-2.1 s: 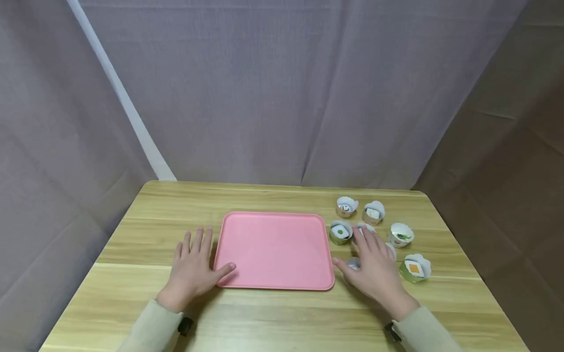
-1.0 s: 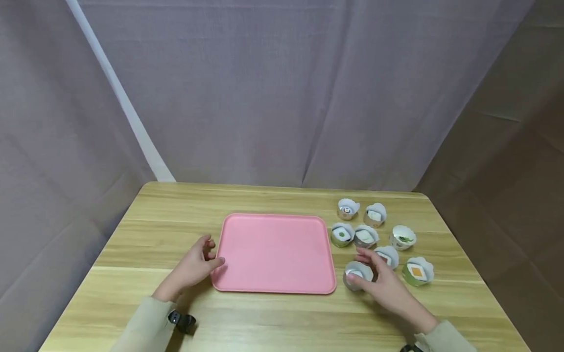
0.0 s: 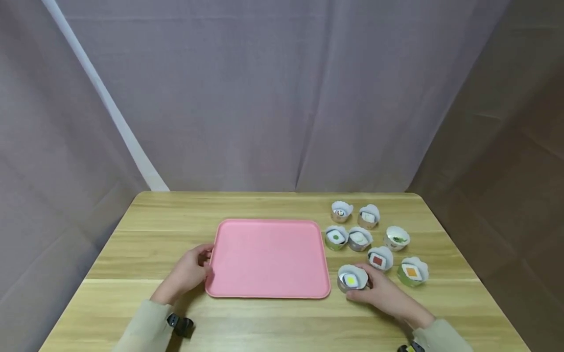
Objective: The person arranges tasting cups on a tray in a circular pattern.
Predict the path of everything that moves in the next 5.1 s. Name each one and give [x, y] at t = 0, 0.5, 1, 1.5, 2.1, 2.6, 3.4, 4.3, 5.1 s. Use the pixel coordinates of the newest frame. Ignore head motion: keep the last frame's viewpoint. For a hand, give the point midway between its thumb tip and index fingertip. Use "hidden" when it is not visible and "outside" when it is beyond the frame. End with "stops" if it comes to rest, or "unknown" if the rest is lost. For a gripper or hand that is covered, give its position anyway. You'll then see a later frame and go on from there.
paper cup with yellow-marked sample: [352, 279] [351, 275] [327, 255] [304, 236] [284, 232] [279, 229] [277, 227] stops
right hand: [355, 279] [353, 273] [331, 255] [308, 235] [290, 232] [291, 232] [288, 231] [295, 232] [339, 229]

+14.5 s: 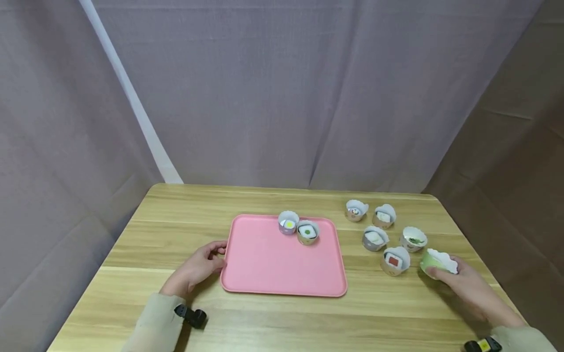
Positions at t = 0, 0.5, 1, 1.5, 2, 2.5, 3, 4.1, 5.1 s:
paper cup with orange-square sample: [438, 263] [426, 248] [384, 241] [347, 244] [326, 248] stops
right hand: [440, 262] [427, 247] [384, 239] [350, 243] [331, 246] [329, 248] [330, 247] [331, 246] [410, 247]

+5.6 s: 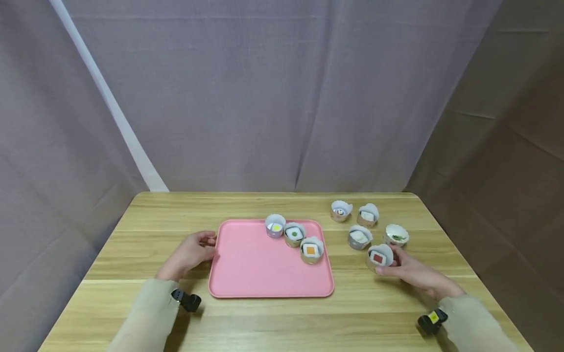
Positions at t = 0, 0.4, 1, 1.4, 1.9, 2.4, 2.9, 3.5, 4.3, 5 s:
paper cup with red-square sample: [380, 257] [379, 257] [380, 258] [380, 260] [383, 259] [362, 249] [330, 259] [319, 270] [313, 271] [305, 269]
right hand: [389, 254] [388, 255] [382, 255] [384, 257] [386, 257] [365, 250] [334, 261] [322, 272] [326, 274] [319, 274]

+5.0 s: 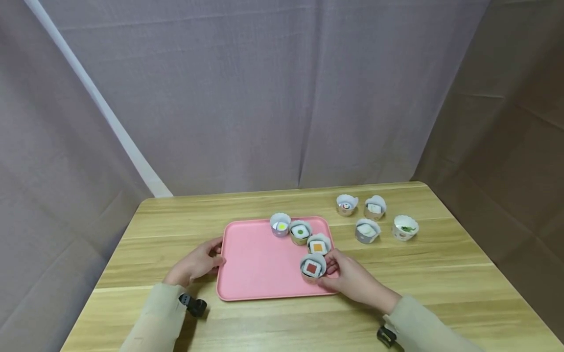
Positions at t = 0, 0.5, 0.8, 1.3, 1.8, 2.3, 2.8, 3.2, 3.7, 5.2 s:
gray paper cup with white sample: [368, 231] [368, 231] [368, 231] [368, 231] [367, 232] [367, 231] [363, 232] [364, 233] [363, 233] [305, 250]
right hand: [328, 272] [328, 271] [334, 265] [360, 240] [377, 226] [371, 229] [368, 234] [366, 235] [367, 235] [309, 250]

